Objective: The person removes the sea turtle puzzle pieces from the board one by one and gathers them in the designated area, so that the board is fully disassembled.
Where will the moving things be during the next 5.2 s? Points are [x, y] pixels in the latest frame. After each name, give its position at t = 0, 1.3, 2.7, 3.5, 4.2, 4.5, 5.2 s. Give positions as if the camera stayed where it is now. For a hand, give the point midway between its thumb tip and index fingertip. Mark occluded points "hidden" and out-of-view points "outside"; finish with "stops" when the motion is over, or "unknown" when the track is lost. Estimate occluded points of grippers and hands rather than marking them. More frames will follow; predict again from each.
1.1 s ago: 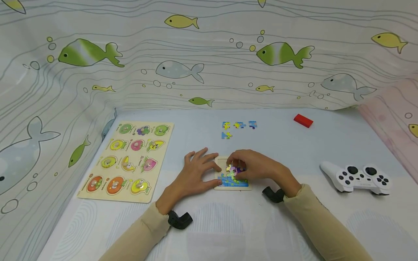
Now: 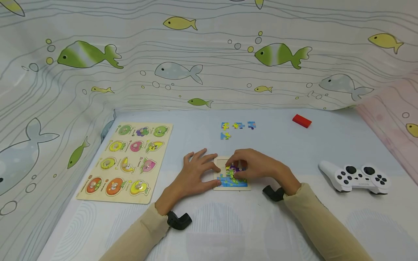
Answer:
green, yellow and purple puzzle piece: [233, 171] [242, 147] [238, 138] stops
right hand: [226, 173] [239, 146] [236, 138] [237, 140] [236, 138] [238, 138] [238, 160]

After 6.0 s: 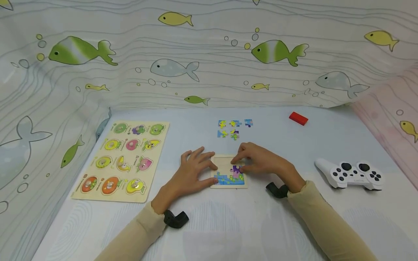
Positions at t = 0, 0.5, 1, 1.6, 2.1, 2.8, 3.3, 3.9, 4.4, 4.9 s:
purple puzzle piece: [236, 170] [237, 169] [237, 169] [237, 169] [237, 169] [237, 165] [242, 159] [248, 151] [250, 147] [250, 141]
right hand: [233, 168] [233, 170] [231, 173] [231, 172] [232, 172] [233, 168] [238, 161] [245, 153] [247, 149] [247, 143]

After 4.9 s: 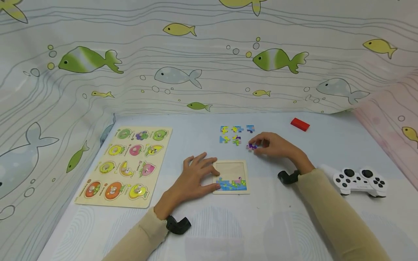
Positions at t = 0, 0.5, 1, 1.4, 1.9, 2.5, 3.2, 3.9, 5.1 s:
purple puzzle piece: [252, 146] [252, 143] [250, 140] stops
right hand: [249, 149] [248, 144] [247, 141] [247, 140] [246, 139] [242, 149] [225, 176] [218, 185] [219, 187]

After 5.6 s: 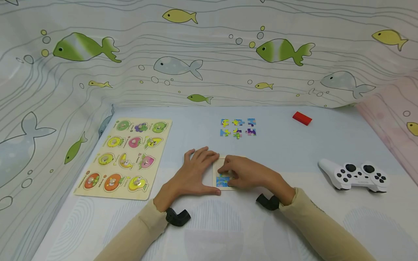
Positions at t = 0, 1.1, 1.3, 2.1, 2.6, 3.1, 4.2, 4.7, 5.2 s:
blue corner puzzle piece: [221, 181] [222, 182] [222, 182] [222, 182] [220, 180] [228, 165] [226, 147] stops
right hand: [219, 180] [221, 180] [221, 180] [219, 180] [216, 180] [223, 162] [222, 144] [220, 149] [220, 149]

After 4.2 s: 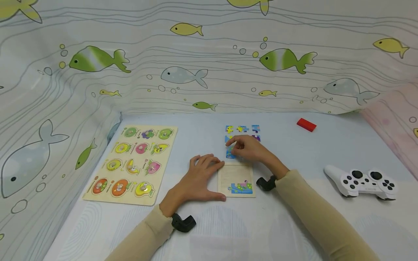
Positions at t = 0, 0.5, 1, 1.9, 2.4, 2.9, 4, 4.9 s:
right hand: [226, 150] [224, 154] [224, 155] [223, 153] [224, 152] [234, 168] [233, 185] [233, 186]

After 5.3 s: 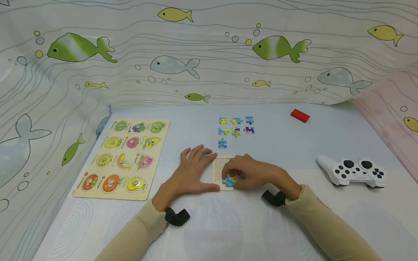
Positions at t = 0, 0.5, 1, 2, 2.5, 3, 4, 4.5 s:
blue and green edge puzzle piece: [229, 182] [229, 182] [228, 182] [227, 181] [227, 173] [236, 154] [238, 145] [238, 145]
right hand: [227, 184] [227, 185] [224, 185] [222, 181] [225, 173] [234, 154] [235, 143] [234, 148]

